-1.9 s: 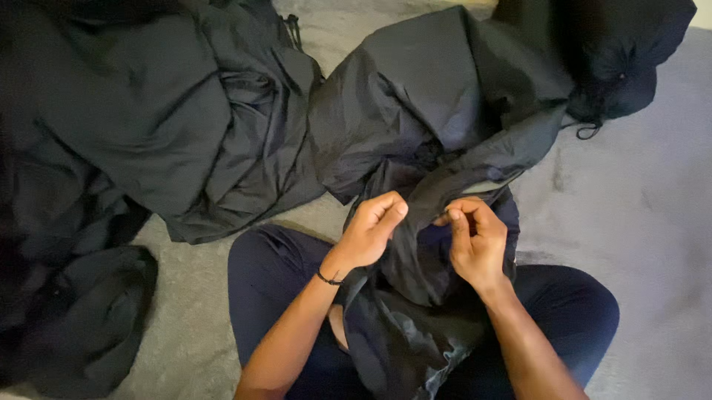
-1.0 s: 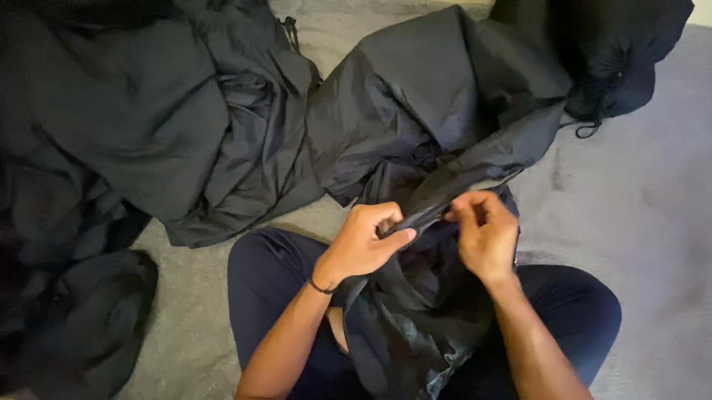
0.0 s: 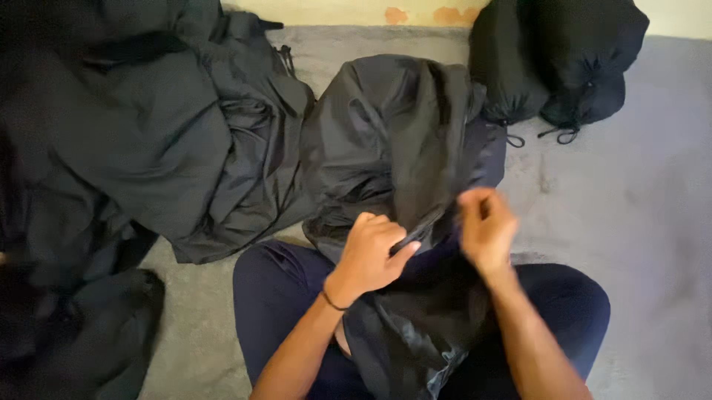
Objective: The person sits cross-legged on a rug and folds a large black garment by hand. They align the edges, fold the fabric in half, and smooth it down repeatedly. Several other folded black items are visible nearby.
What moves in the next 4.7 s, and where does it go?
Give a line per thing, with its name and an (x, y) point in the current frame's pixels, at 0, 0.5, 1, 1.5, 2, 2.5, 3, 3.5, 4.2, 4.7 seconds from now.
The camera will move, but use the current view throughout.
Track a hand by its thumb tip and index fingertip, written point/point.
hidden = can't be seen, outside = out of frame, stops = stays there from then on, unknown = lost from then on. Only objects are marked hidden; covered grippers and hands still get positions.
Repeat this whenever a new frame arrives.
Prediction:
large black zippered garment: (406, 200) (402, 219) (401, 227) (403, 237) (394, 241) (389, 245) (397, 255) stops
left hand: (418, 246)/(396, 253) (299, 214)/(281, 188) (371, 214)/(359, 219) (398, 227)/(362, 232) (397, 209)/(395, 213) (387, 209)/(390, 217) (405, 243)/(400, 219) (397, 232)/(394, 227) (395, 231)/(388, 241) (383, 221)/(385, 225)
right hand: (467, 194)/(464, 201) (506, 178)/(505, 184) (465, 192)/(466, 196) (434, 207)/(438, 210) (412, 221)/(418, 212) (409, 225)/(408, 212) (427, 222)/(432, 229) (422, 243)/(431, 251) (433, 221)/(440, 182) (429, 216)/(426, 218)

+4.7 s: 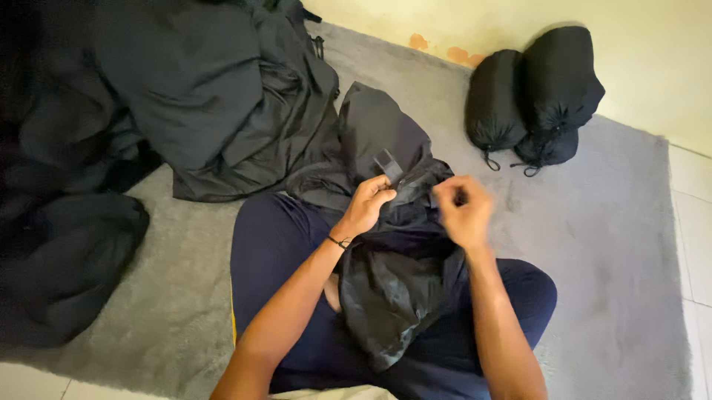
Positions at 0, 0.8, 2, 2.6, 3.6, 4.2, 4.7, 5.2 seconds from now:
large black zippered garment: (400, 220) (401, 215) hidden (391, 142) (401, 115) (399, 121) stops
right hand: (441, 186)/(439, 186) (436, 182)/(436, 183) (510, 178)/(515, 171) (455, 199)/(467, 198) (441, 177)/(447, 167) (409, 209)/(410, 207) (404, 207)/(412, 215) (417, 202)/(412, 200)

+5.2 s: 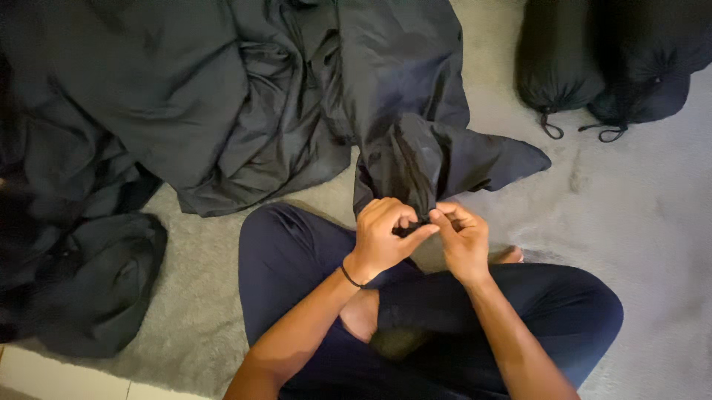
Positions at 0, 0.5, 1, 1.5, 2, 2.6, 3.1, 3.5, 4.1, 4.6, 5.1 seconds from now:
large black zippered garment: (409, 117) (409, 115) (408, 116) (407, 116) (409, 118) (414, 118) (404, 118) (399, 119) (405, 123) (401, 127) (401, 129)
left hand: (435, 223)/(413, 221) (420, 210)/(413, 217) (423, 214)/(416, 202) (421, 214)/(416, 202) (421, 212)/(416, 206) (420, 217)/(414, 215) (421, 219)/(414, 222) (400, 190)/(400, 206) (423, 207)/(418, 202) (408, 197)/(412, 208) (391, 188)/(387, 194)
right hand: (438, 213)/(432, 211) (430, 212)/(432, 209) (432, 210)/(433, 212) (432, 211)/(432, 211) (427, 214)/(430, 217) (428, 219)/(432, 224) (435, 207)/(431, 217) (429, 210)/(426, 222) (446, 202)/(444, 225) (443, 204)/(451, 228) (415, 239)/(434, 249)

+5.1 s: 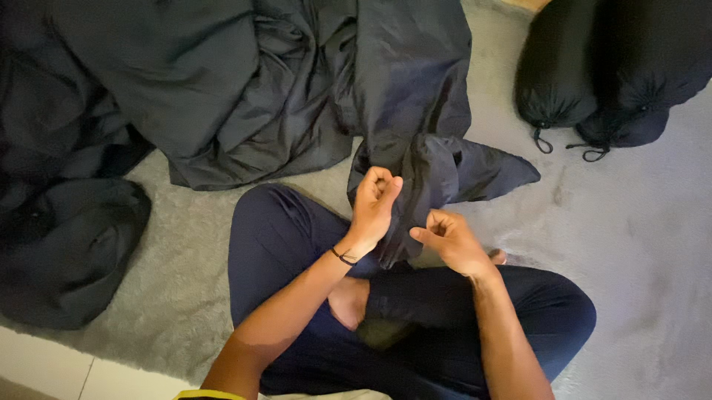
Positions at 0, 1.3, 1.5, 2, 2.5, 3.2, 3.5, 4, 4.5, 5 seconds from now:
large black zippered garment: (414, 122) (414, 131) (416, 130) (414, 134) (415, 136) (415, 134) (415, 134) (410, 140) (415, 142) (415, 148)
left hand: (396, 179)/(392, 184) (433, 217)/(431, 211) (418, 202)/(416, 186) (397, 180)/(400, 202) (419, 195)/(411, 216) (399, 178)/(401, 191) (411, 192)/(407, 196) (399, 205)/(401, 198) (402, 251)/(418, 241) (397, 213)/(397, 226)
right hand: (415, 231)/(432, 242) (453, 197)/(444, 215) (469, 196)/(460, 215) (439, 204)/(444, 228) (447, 198)/(439, 212) (442, 198)/(436, 215) (456, 198)/(448, 210) (429, 244)/(450, 222) (434, 236)/(423, 243) (443, 237)/(436, 246)

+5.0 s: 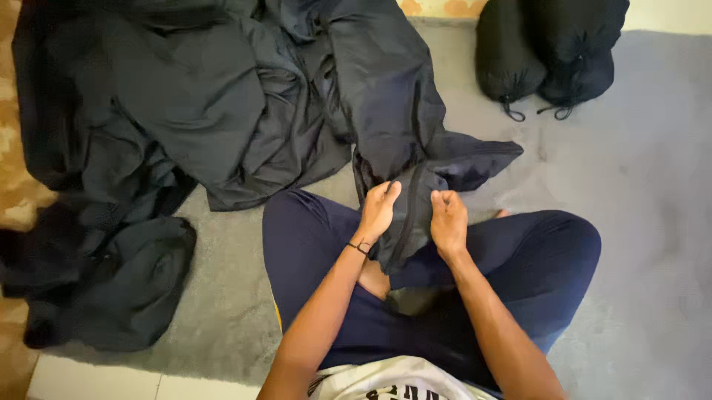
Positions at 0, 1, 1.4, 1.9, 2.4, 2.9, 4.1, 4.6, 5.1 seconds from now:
large black zippered garment: (395, 128) (399, 137) (400, 136) (382, 110) (386, 122) (390, 125) stops
left hand: (396, 187)/(399, 199) (402, 194)/(403, 204) (425, 228)/(422, 234) (414, 197)/(416, 202) (393, 189)/(391, 202) (385, 178)/(384, 182) (393, 179)/(395, 182) (391, 179)/(394, 184) (397, 182)/(398, 186)
right hand: (436, 192)/(434, 203) (406, 222)/(411, 233) (477, 169)/(473, 183) (455, 99)/(455, 81) (408, 181)/(407, 194) (431, 181)/(424, 192) (423, 186)/(423, 198) stops

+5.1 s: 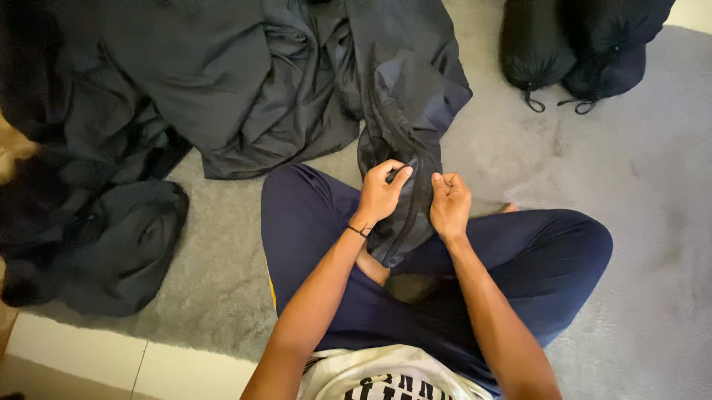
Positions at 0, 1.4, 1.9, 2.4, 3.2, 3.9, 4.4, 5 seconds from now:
left hand: (409, 167)/(409, 170) (404, 171)/(405, 173) (392, 170)/(398, 171) (400, 168)/(404, 174) (408, 178)/(404, 152) (414, 180)/(417, 185) (406, 169)/(402, 184) (405, 168)/(408, 167)
right hand: (439, 175)/(435, 187) (423, 179)/(423, 195) (429, 180)/(425, 195) (444, 175)/(437, 187) (438, 175)/(430, 186) (445, 174)/(442, 184) stops

